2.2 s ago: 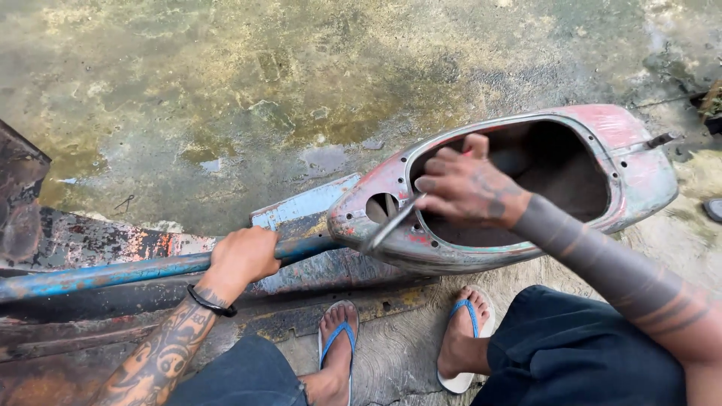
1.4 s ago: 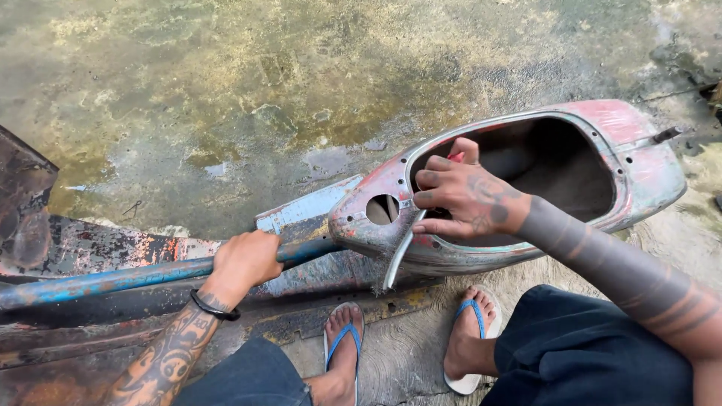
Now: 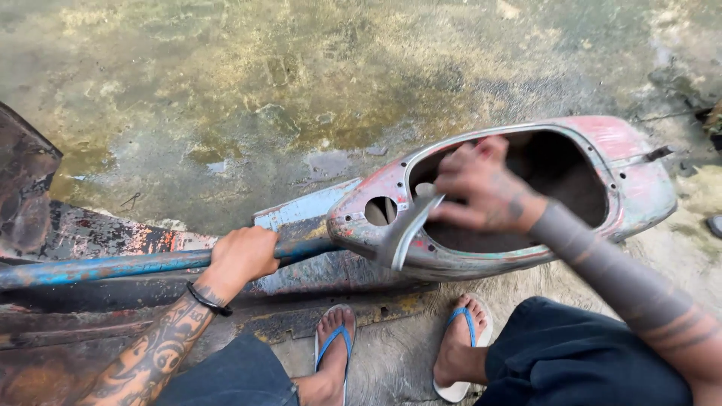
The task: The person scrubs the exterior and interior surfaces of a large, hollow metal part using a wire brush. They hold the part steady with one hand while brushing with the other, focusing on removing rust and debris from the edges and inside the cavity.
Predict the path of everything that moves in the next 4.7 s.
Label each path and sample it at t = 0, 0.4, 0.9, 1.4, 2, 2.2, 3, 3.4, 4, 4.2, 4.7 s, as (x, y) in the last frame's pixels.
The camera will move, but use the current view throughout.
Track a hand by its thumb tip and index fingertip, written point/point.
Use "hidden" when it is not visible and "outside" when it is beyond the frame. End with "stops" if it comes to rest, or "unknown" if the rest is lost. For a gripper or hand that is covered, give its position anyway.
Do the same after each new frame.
wire brush with grey and red handle: (422, 212) (413, 228) (430, 179) (435, 191) (432, 174) (419, 228) (405, 229) (411, 227) (416, 232) (441, 167) (419, 240)
right hand: (425, 216)/(446, 200) (413, 239)/(425, 219) (441, 181)/(454, 171) (449, 190)/(463, 182) (448, 172)/(459, 163) (425, 238)/(437, 219) (410, 242)/(421, 218) (422, 220)/(439, 208) (423, 243)/(443, 223) (454, 171)/(466, 157) (424, 247)/(438, 226)

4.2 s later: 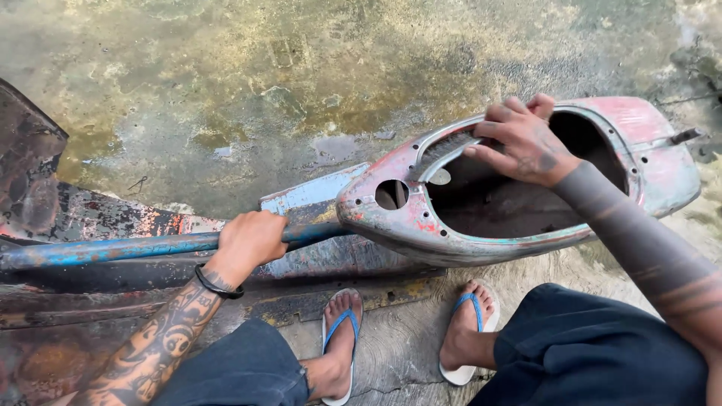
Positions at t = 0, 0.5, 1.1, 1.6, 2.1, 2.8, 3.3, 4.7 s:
wire brush with grey and red handle: (453, 152) (429, 227) (450, 192) (423, 212) (417, 193) (464, 166) (452, 199) (441, 210)
right hand: (467, 156)/(480, 143) (434, 235)/(448, 213) (461, 191)/(478, 183) (434, 215)/(435, 196) (419, 205)/(436, 182) (476, 185)/(477, 177) (485, 234)/(462, 196) (475, 243)/(446, 197)

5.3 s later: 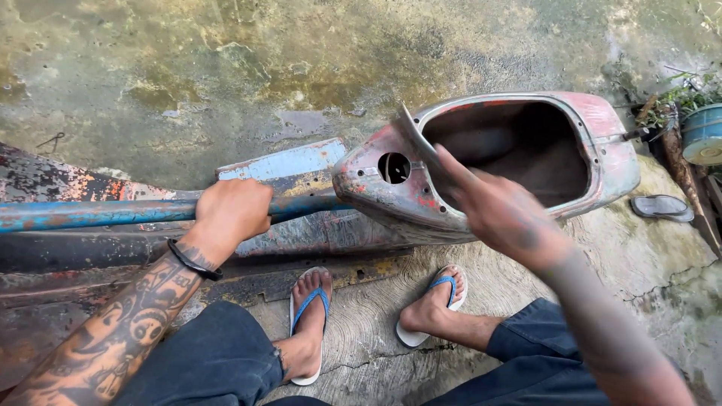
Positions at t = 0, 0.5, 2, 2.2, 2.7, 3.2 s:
wire brush with grey and red handle: (433, 160) (421, 152) (415, 124) (409, 118) (413, 129) (416, 130)
right hand: (456, 197)/(438, 148) (447, 187)/(425, 140) (433, 159)/(422, 117) (426, 156)/(416, 113) (432, 164)/(421, 121) (435, 171)/(423, 128)

